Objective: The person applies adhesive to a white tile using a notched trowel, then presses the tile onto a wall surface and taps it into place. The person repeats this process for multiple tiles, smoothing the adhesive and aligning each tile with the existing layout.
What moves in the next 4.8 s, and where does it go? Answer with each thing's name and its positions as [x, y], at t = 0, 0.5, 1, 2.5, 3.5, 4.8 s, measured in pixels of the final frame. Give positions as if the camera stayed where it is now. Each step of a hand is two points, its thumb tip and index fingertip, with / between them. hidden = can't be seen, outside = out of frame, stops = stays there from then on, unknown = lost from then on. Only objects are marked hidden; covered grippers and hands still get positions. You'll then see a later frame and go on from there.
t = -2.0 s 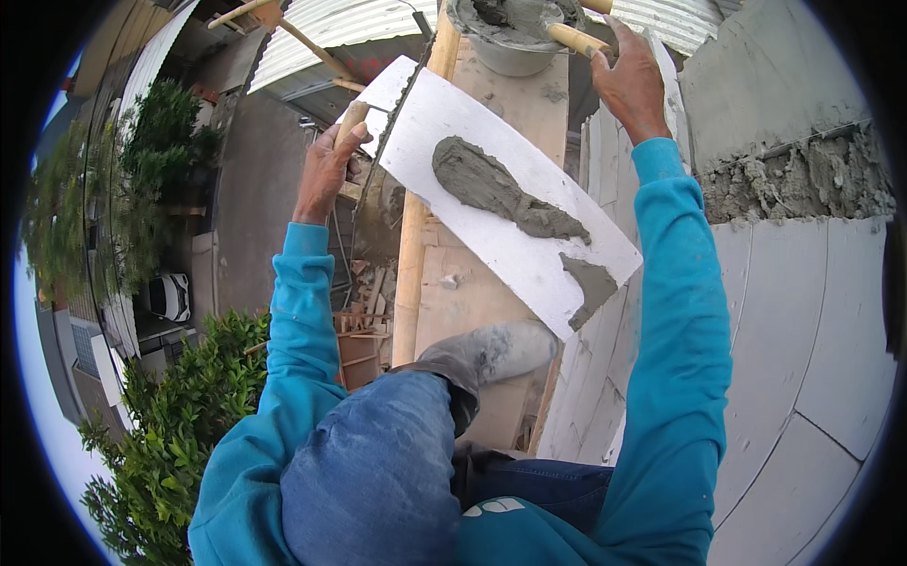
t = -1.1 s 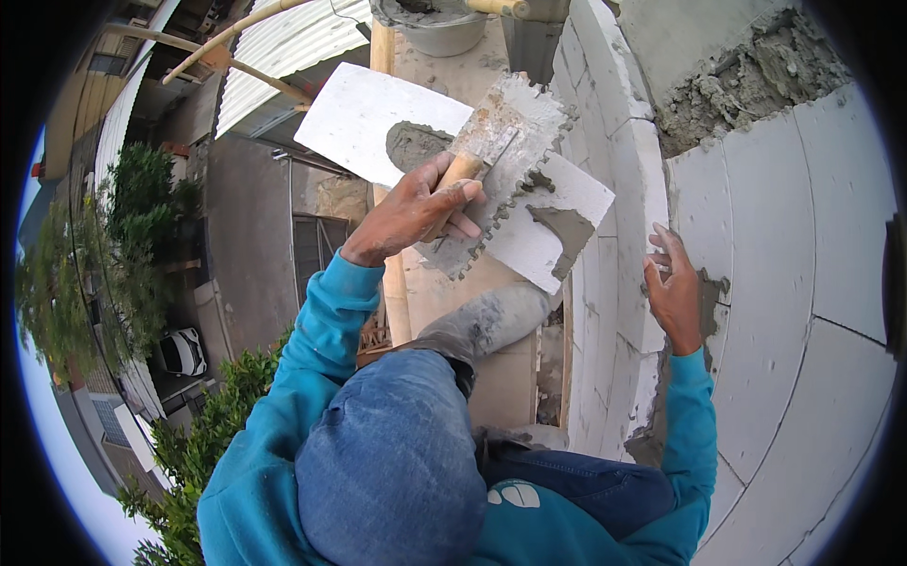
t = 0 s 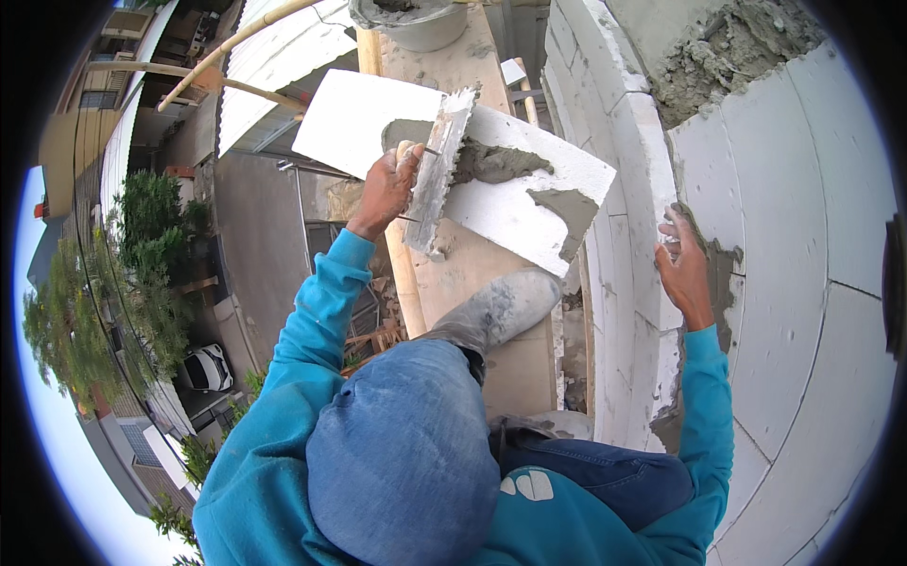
notched steel trowel with wooden handle: [438, 170] [525, 209] [529, 190] [414, 136] [320, 116] [311, 112]
left hand: [421, 148]/[416, 168] [511, 199]/[498, 206] [511, 175]/[495, 187] [435, 149]/[416, 142] [310, 99]/[310, 117] [299, 100]/[294, 129]
right hand: [662, 247]/[672, 209] [659, 249]/[668, 212] [669, 248]/[676, 215] [676, 223]/[676, 203] [690, 223]/[665, 234] [670, 253]/[670, 245]

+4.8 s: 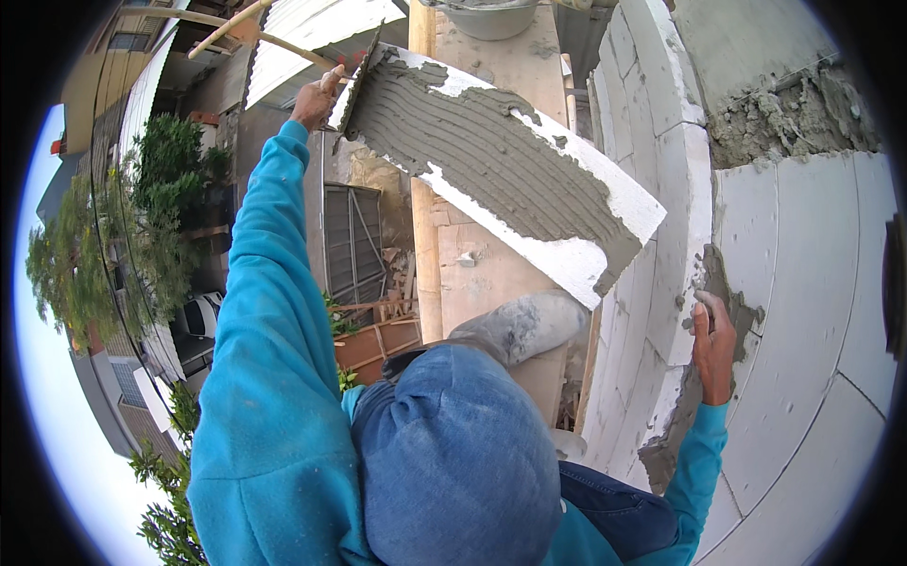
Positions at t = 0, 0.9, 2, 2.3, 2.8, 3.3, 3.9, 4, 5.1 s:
notched steel trowel with wooden handle: [354, 82] [578, 242] [535, 267] [521, 169] [592, 238] [538, 258] [444, 244] [454, 213] [514, 238]
left hand: [343, 68]/[333, 98] [572, 222]/[542, 221] [532, 258]/[532, 221] [520, 148]/[495, 142] [595, 225]/[566, 208] [526, 255]/[519, 227] [426, 248]/[410, 217] [434, 214]/[415, 190] [504, 232]/[483, 217]
right hand: [700, 304]/[700, 295] [695, 317]/[697, 307] [706, 320]/[707, 307] [704, 327]/[704, 315] [699, 327]/[699, 316] [701, 336]/[700, 327] [704, 336]/[703, 326] [703, 334]/[701, 324] [689, 307]/[681, 304]

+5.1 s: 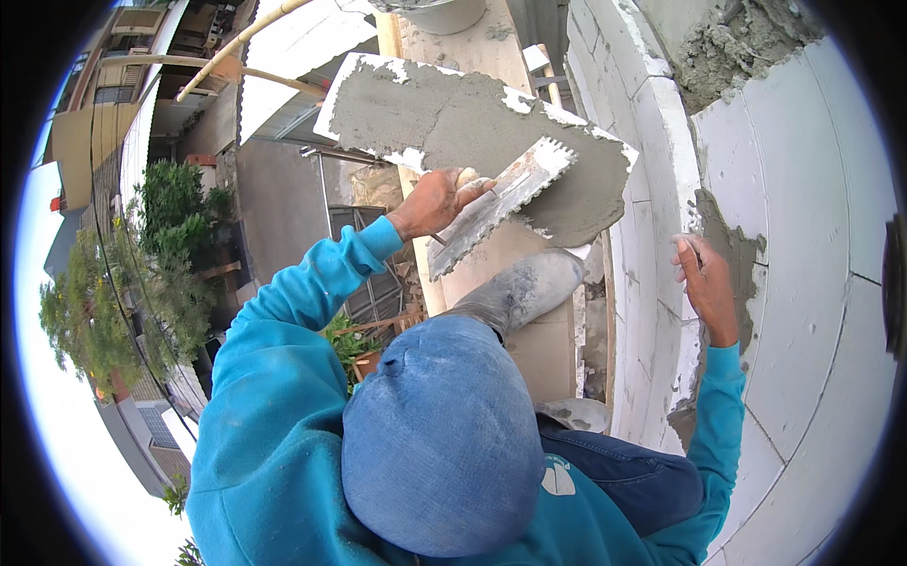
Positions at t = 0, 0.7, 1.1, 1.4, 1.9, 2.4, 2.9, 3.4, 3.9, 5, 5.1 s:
notched steel trowel with wooden handle: [499, 202] [500, 197] [385, 113] [520, 178] [367, 106] [375, 116] [360, 97] [407, 101] [488, 115] [591, 190] [592, 193]
left hand: [487, 196]/[467, 190] [487, 192]/[462, 179] [386, 91]/[369, 117] [510, 161]/[492, 167] [346, 88]/[343, 120] [361, 104]/[358, 106] [348, 77]/[348, 103] [392, 84]/[396, 81] [475, 96]/[472, 88] [623, 237]/[607, 215] [618, 240]/[605, 221]
right hand: [683, 239]/[677, 241] [682, 239]/[677, 239] [678, 245]/[673, 247] [665, 236]/[661, 238] [669, 234]/[662, 235] [664, 230]/[658, 233] [667, 236]/[662, 239] [660, 228]/[656, 231] [663, 224]/[657, 228] [689, 248]/[685, 246] [687, 246]/[687, 245]

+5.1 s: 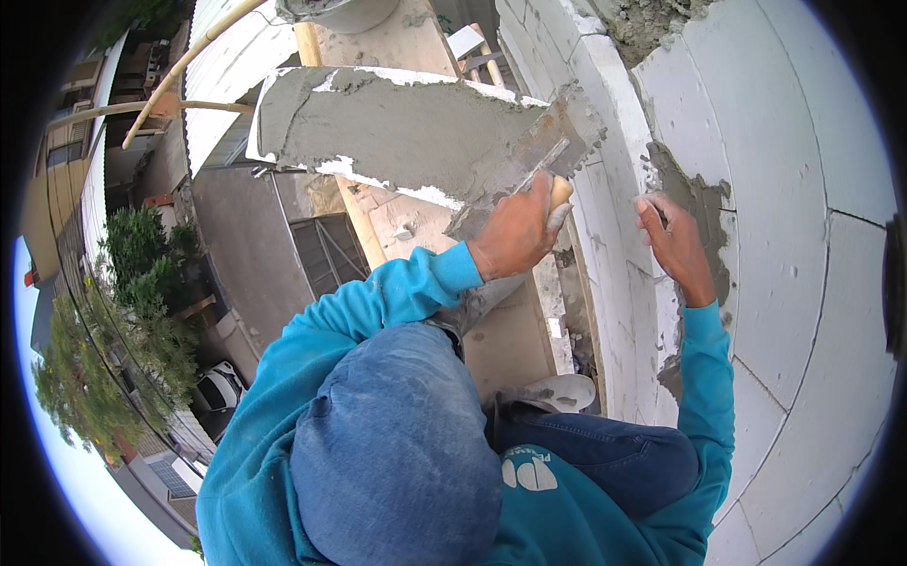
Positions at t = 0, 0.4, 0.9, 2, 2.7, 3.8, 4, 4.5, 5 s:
notched steel trowel with wooden handle: [527, 167] [451, 137] [315, 106] [219, 114] [361, 45] [680, 316] [675, 374] [678, 375] [682, 352]
left hand: [564, 211]/[546, 193] [479, 169]/[459, 155] [333, 114]/[318, 114] [250, 103]/[233, 110] [284, 47]/[323, 60] [587, 300]/[609, 293] [579, 293]/[604, 292] [570, 277]/[592, 274] [563, 262]/[581, 261]
right hand: [641, 204]/[642, 203] [642, 193]/[643, 197] [656, 202]/[652, 211] [666, 229]/[654, 237] [678, 233]/[679, 217] [659, 317]/[670, 321] [658, 370]/[666, 372] [668, 374]/[670, 377] [673, 349]/[674, 350]

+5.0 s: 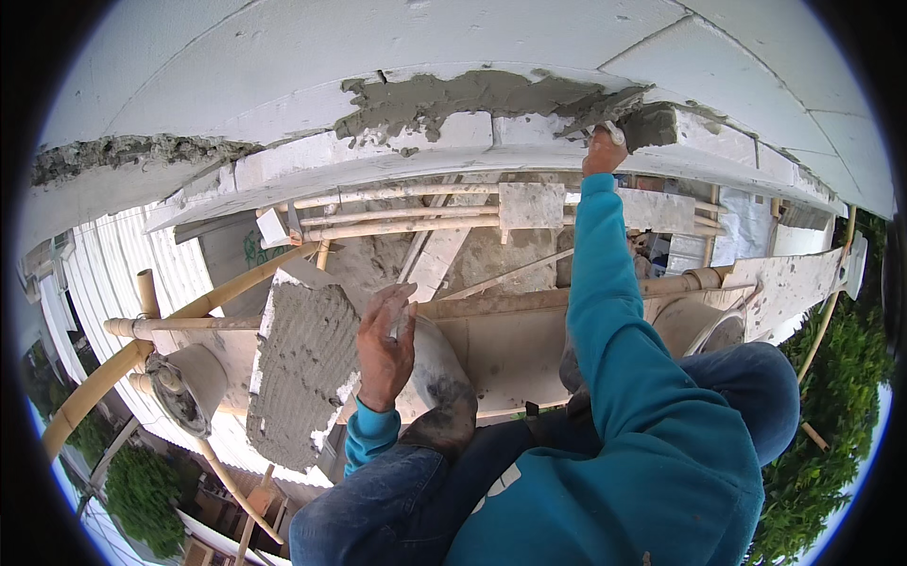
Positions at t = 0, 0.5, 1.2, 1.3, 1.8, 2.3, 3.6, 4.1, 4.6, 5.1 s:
notched steel trowel with wooden handle: [604, 112] [483, 101] [346, 114] [304, 124] [397, 145] [447, 106] [360, 102] [237, 137] [316, 163] [376, 170]
left hand: [413, 309]/[415, 290] [391, 325]/[393, 305] [353, 352]/[345, 335] [352, 351]/[344, 335] [352, 343]/[345, 325] [342, 344]/[340, 331] [313, 371]/[310, 358] [306, 367]/[304, 354] [316, 346]/[311, 331] [339, 336]/[332, 319]
right hand: [597, 122]/[600, 120] [481, 119]/[483, 114] [351, 134]/[355, 131] [326, 121]/[328, 121] [400, 148]/[403, 140] [466, 120]/[463, 118] [358, 123]/[363, 129] [253, 152]/[255, 150] [332, 167]/[342, 154] [370, 198]/[383, 177]

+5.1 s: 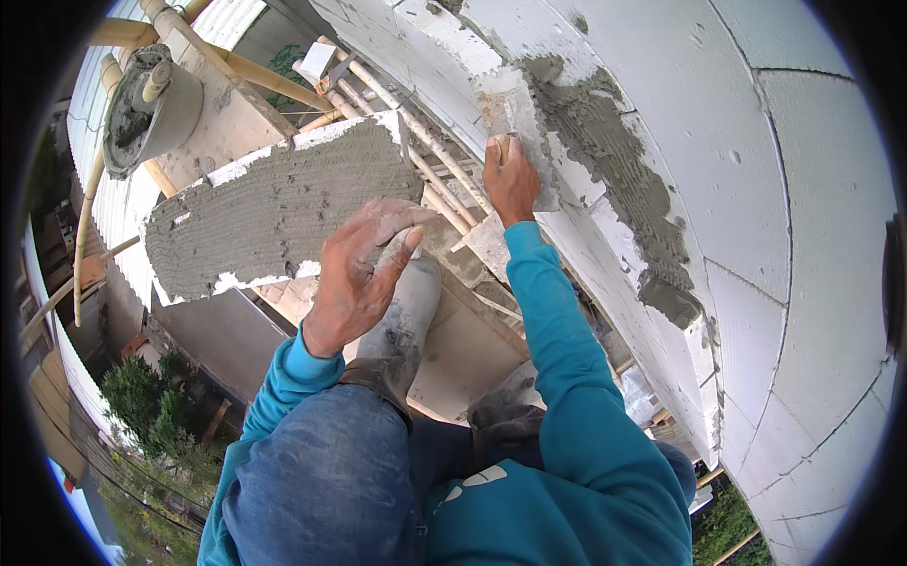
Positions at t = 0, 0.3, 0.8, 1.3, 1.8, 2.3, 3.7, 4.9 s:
notched steel trowel with wooden handle: [514, 134] [561, 141] [597, 234] [567, 176] [621, 252] [635, 306] [520, 251] [586, 268]
left hand: [417, 236]/[427, 216] [420, 226]/[430, 209] [440, 200]/[451, 188] [454, 198]/[464, 186] [470, 204]/[473, 194] [490, 210]/[491, 202] [511, 211]/[512, 200] [492, 220]/[489, 205]
right hand: [490, 146]/[509, 143] [526, 149]/[546, 141] [561, 229]/[582, 227] [534, 180]/[553, 172] [593, 254]/[610, 252] [607, 300]/[624, 298] [530, 246]/[522, 255] [593, 268]/[586, 274]

